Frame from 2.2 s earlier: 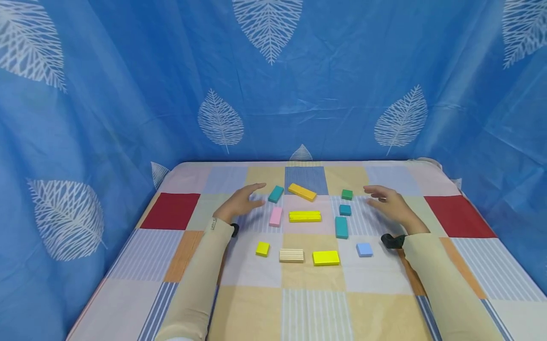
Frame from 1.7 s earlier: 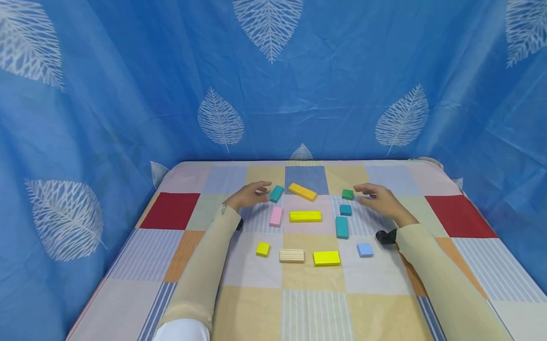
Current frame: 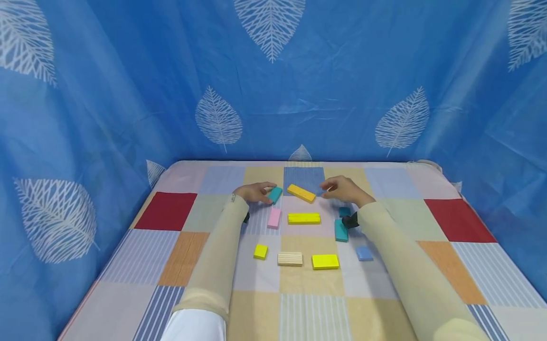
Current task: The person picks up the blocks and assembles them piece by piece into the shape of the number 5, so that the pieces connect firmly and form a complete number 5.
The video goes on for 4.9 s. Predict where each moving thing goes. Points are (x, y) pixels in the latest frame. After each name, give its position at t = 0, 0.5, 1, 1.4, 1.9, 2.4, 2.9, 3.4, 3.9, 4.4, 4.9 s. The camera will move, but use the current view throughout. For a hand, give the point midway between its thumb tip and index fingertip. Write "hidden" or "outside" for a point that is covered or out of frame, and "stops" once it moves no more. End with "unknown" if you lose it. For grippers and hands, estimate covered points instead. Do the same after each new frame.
teal rectangular block: (275, 195) (275, 195) (275, 195) (275, 195) (275, 195) (274, 194) (276, 194) (276, 194) (282, 194) (286, 194) (287, 194)
right hand: (324, 192) (313, 195) (312, 196) (314, 192) (316, 191) (318, 191) stops

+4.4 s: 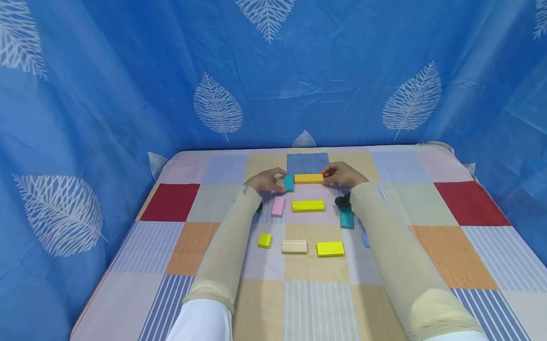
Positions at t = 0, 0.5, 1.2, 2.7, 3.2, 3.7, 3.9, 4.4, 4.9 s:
small green block: hidden hidden hidden (354, 183) (352, 182) (346, 180) (344, 181) (340, 181) (335, 179)
right hand: (324, 178) (324, 178) (329, 171) (362, 181) (360, 181) (355, 179) (353, 180) (348, 180) (344, 180)

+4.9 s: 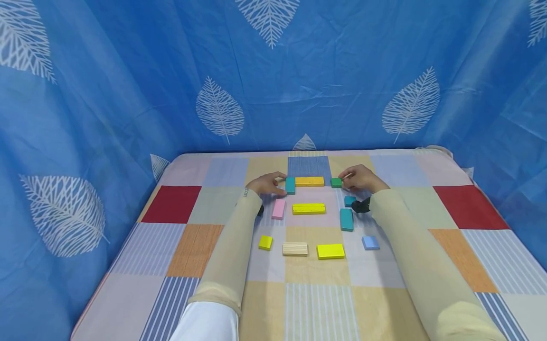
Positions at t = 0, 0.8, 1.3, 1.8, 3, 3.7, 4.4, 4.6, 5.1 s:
left hand: (289, 186) (289, 185) (288, 185) (288, 185) (288, 184) (285, 182) (283, 195) (281, 199) (279, 208)
right hand: (344, 182) (338, 181) (336, 180) (335, 180) (337, 178) (334, 176) (329, 179) (329, 181) (322, 192)

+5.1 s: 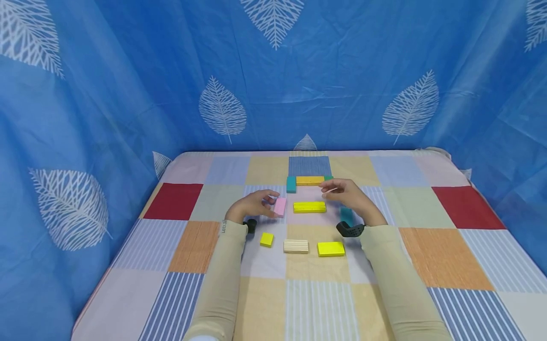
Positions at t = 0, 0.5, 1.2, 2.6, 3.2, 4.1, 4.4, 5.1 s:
pink block: (280, 207) (280, 206) (280, 206) (288, 204) (290, 200) stops
right hand: (324, 191) (325, 203) (326, 206) (331, 206) (332, 206) (331, 204) stops

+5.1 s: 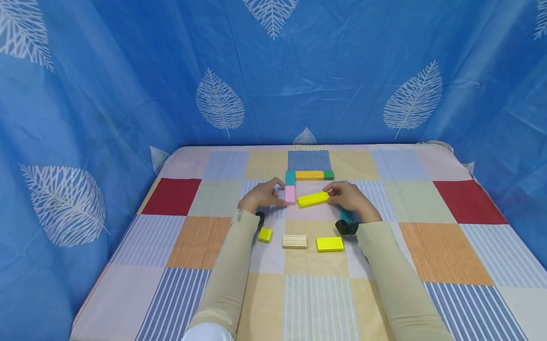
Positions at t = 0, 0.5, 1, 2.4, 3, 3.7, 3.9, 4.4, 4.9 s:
left hand: (287, 196) (287, 196) (287, 196) (285, 196) (282, 196) (274, 223) (272, 232) (263, 237) (261, 236)
right hand: (328, 196) (329, 195) (328, 195) (330, 190) (352, 183) (365, 194) (363, 196) (361, 196) (356, 194)

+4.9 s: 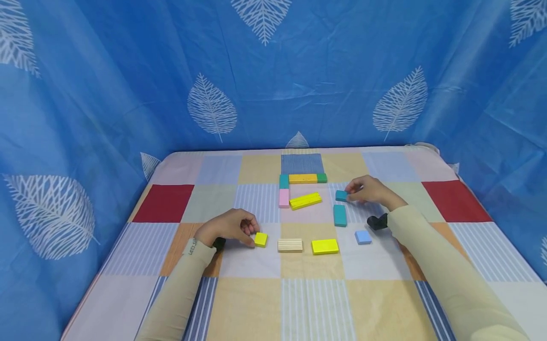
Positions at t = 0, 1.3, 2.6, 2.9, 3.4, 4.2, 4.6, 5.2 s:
small teal square block: (341, 195) (329, 198) stops
right hand: (349, 196) (336, 197) (334, 196) (338, 189) (347, 189) (349, 213) (348, 216) (344, 216)

